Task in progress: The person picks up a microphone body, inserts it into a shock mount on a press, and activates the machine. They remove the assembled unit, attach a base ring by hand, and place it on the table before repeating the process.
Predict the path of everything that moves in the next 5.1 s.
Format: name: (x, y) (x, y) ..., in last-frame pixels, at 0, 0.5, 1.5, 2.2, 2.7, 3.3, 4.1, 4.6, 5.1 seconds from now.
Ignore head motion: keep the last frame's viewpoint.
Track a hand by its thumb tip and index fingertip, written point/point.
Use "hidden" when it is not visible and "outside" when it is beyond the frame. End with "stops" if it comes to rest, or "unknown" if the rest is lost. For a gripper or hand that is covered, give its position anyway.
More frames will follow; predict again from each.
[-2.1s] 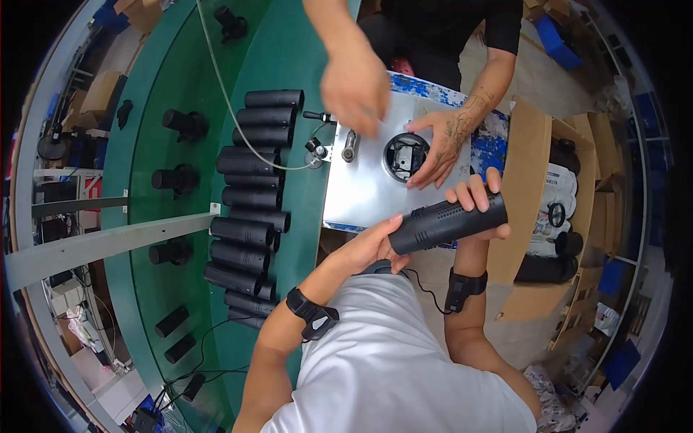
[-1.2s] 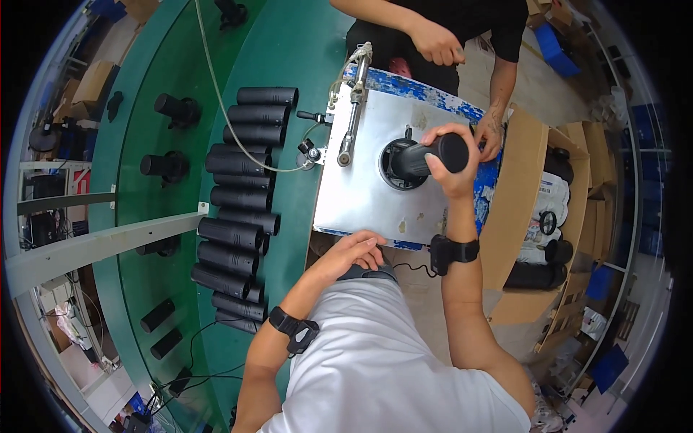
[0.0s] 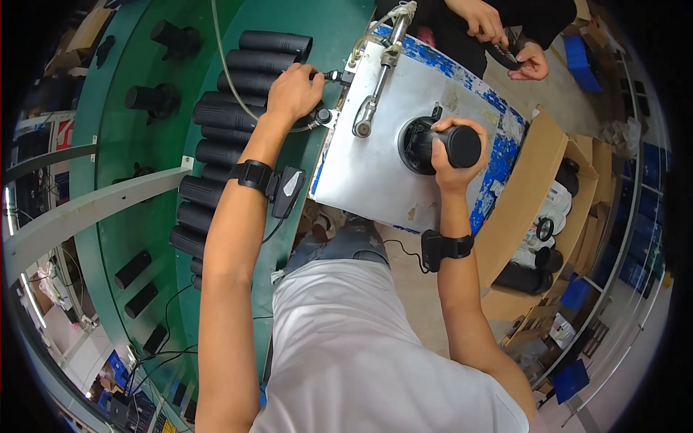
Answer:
black microphone body: (448, 146) (457, 163) (138, 212) stops
black microphone body: (133, 268) (133, 268) (133, 268) (183, 266) (391, 164) (457, 196) (441, 132) (452, 146) (451, 142)
black ring shock mount: (421, 146) (360, 223) (151, 207) stops
left hand: (319, 75)/(310, 73) (351, 241)/(306, 154) (109, 250)/(103, 258) (139, 274)/(137, 269) (362, 242)/(338, 177) (388, 192)/(414, 237) (368, 210)/(380, 220) (364, 210)/(376, 216) (329, 66)/(320, 66)
right hand: (432, 141)/(456, 121) (427, 349)/(467, 171) (318, 209)/(311, 186) (262, 236)/(248, 210) (435, 184)/(402, 123) (513, 235)/(524, 192) (429, 141)/(442, 113) (433, 147)/(450, 121) (436, 135)/(455, 120)

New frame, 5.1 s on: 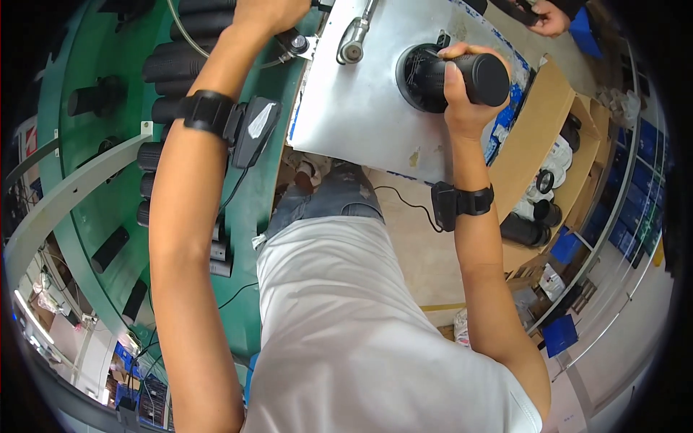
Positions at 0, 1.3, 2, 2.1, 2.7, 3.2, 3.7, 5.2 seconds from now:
black microphone body: (463, 79) (79, 249) (113, 295) (116, 303) (96, 199) (98, 152) stops
black microphone body: (109, 248) (109, 248) (109, 248) (109, 248) (109, 248) (109, 248) (137, 238) (478, 85)
black ring shock mount: (423, 77) (139, 269) (184, 300) (185, 304) (113, 180) (117, 142) stops
left hand: outside (142, 272)/(98, 218) (134, 339)/(130, 260) (149, 349)/(122, 274) (100, 191)/(87, 210) (76, 216)/(67, 224) (120, 273)/(99, 260) (361, 159)/(373, 151)

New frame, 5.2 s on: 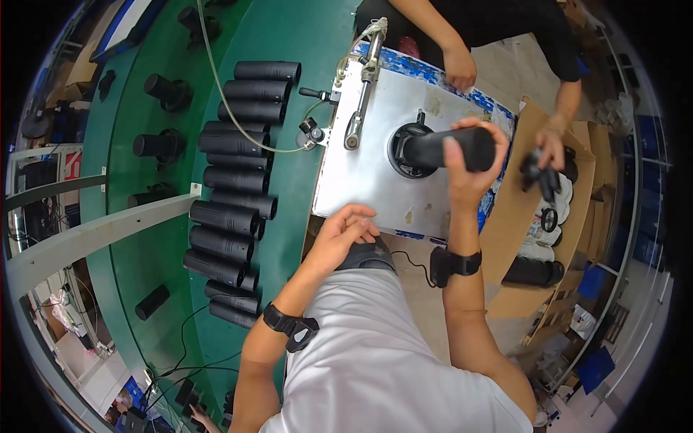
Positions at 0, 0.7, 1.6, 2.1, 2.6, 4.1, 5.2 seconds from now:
black microphone body: (446, 149) (436, 147) (439, 147) (461, 124) (289, 174) (295, 208) (161, 214)
black ring shock mount: (413, 150) (413, 150) (413, 150) (400, 151) (288, 245) (293, 262) (175, 210)
left hand: (367, 222)/(376, 216) (351, 198)/(361, 194) (324, 87)/(317, 92) (320, 160)/(296, 92) (293, 295)/(241, 167) (230, 263)/(261, 226) (141, 222)/(128, 233)
right hand: (442, 146)/(476, 126) (421, 139)/(441, 127) (421, 143)/(436, 126) (506, 108)/(494, 50) (207, 285)/(195, 125) (230, 360)/(195, 160) (312, 246)/(295, 204)

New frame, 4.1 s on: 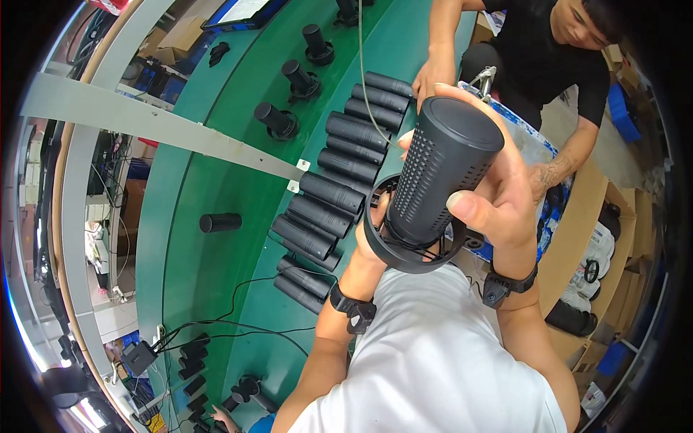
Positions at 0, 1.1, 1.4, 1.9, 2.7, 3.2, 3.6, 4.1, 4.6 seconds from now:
black microphone body: (439, 173) (255, 180) (250, 165) stops
black microphone body: (220, 222) (220, 222) (215, 220) (346, 250) (535, 182) (515, 172) stops
black ring shock mount: (414, 225) (266, 183) (261, 168) stops
left hand: (379, 199)/(413, 177) (239, 175)/(218, 182) (229, 212)/(209, 209) (326, 240)/(329, 183) (464, 219)/(465, 204) (450, 216)/(453, 212) (456, 194)/(459, 191) (449, 145)/(452, 141) (431, 117)/(423, 110)
right hand: (455, 201)/(443, 92) (425, 221)/(418, 184) (448, 215)/(439, 188) (377, 217)/(348, 204) (546, 187)/(559, 167) (503, 164)/(522, 154) (505, 163)/(517, 156) (504, 167)/(518, 157) (502, 170)/(515, 156)

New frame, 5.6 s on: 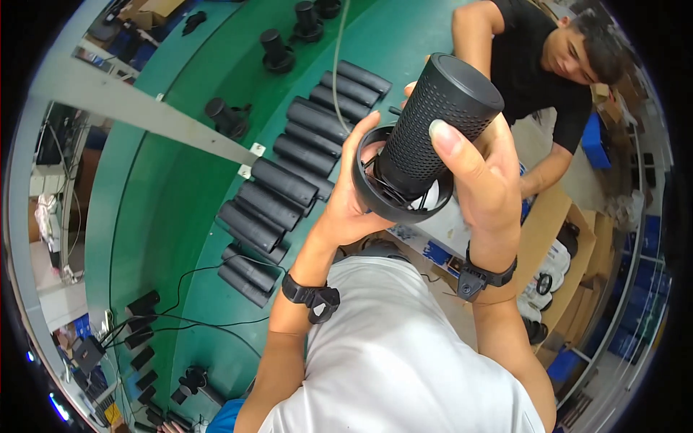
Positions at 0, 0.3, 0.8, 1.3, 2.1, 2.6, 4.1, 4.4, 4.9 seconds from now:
black microphone body: (433, 132) (404, 137) (390, 154) (370, 159) (355, 128) (345, 137) (169, 219) (171, 203) (172, 191)
black ring shock mount: (403, 175) (369, 194) (357, 217) (335, 221) (350, 139) (340, 142) (193, 214) (187, 205) (186, 192)
left hand: (408, 220)/(373, 114) (367, 240)/(358, 126) (356, 217)/(353, 167) (333, 213)/(355, 181) (347, 218)/(270, 150) (347, 198)/(291, 173) (205, 203)/(179, 204) (175, 197)/(159, 210) (203, 240)/(189, 239)
right hand: (443, 132)/(433, 69) (390, 151)/(391, 58) (394, 185)/(394, 68) (338, 197)/(380, 80) (360, 76)/(341, 88) (356, 76)/(331, 88) (277, 215)/(267, 160) (284, 245)/(276, 231) (260, 244)/(247, 196)

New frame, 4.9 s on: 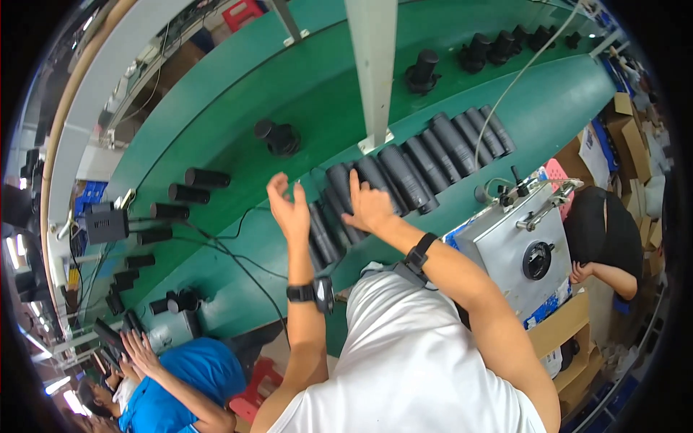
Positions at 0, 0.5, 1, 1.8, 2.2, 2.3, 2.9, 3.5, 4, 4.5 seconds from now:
black microphone body: (343, 192) (455, 197) (547, 271) (549, 265) (547, 262) (545, 261) (551, 264) (554, 254) stops
left hand: (295, 186)/(280, 178) (437, 242)/(434, 192) (508, 270)/(533, 238) (476, 271)/(477, 271) (480, 268)/(483, 267) (478, 270)/(482, 270) (490, 269)/(493, 268) (486, 256)/(492, 254) (489, 237)/(496, 232) (525, 178)/(524, 167)
right hand: (344, 219)/(357, 172) (462, 214)/(464, 179) (555, 306)/(568, 265) (538, 259)/(553, 256) (541, 252)/(551, 257) (541, 255)/(552, 257) (545, 255)/(558, 252) (556, 263)/(567, 262) (554, 274)/(565, 264) (556, 272)/(564, 262)

